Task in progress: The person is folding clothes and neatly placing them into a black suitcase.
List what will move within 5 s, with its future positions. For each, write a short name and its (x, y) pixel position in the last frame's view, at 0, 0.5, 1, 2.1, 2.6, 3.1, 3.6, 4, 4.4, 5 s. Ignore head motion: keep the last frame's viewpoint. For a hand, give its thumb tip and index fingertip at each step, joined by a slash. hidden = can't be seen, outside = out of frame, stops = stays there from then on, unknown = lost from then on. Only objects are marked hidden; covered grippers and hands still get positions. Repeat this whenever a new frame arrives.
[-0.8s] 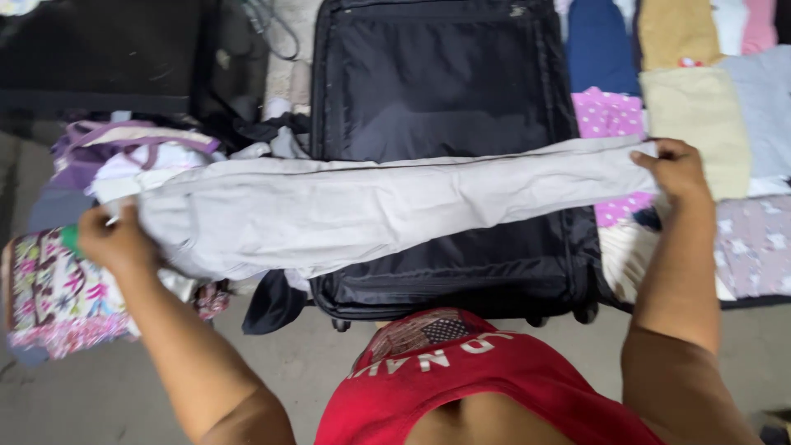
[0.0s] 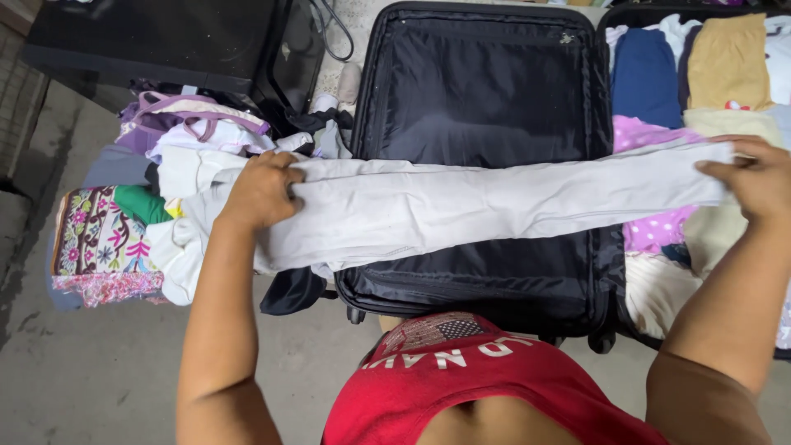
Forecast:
light gray pants: (457, 208) (414, 205) (412, 204) (332, 195) (328, 123) (345, 219) (357, 165) (277, 54) (315, 162) (318, 159)
left hand: (296, 202)/(300, 181) (280, 199)/(277, 180) (248, 207)/(248, 189) (145, 224)/(148, 209) (58, 220)/(46, 208) (58, 217)/(48, 211) (50, 203)/(42, 203) outside (154, 239)/(147, 219) (306, 211)/(308, 196)
right hand: (697, 170)/(714, 151) (624, 183)/(629, 160) (630, 193)/(621, 183) (529, 179)/(527, 166) (620, 68)/(635, 56) (576, 109)/(585, 101) (648, 90)/(648, 88) (641, 58)/(659, 50) (577, 155)/(583, 155) (595, 156)/(612, 160)

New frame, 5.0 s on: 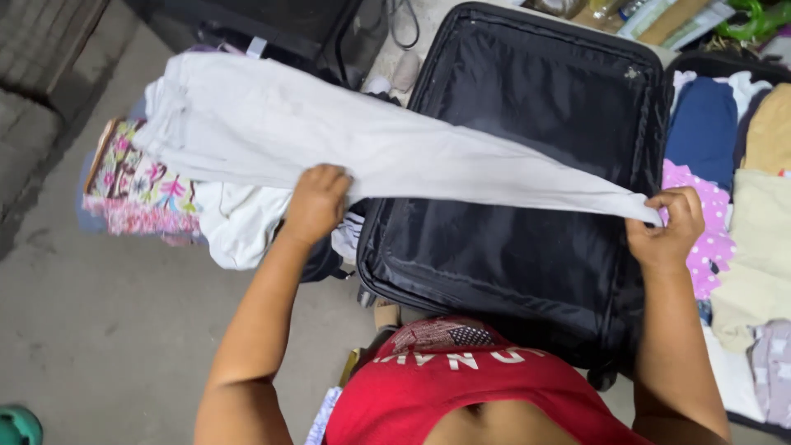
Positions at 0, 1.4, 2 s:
light gray pants: (365, 146) (253, 131) (293, 146)
left hand: (341, 193)/(347, 179) (374, 214)/(346, 187) (388, 195)/(378, 184)
right hand: (637, 204)/(654, 212) (246, 91)/(220, 57) (393, 115)/(396, 104)

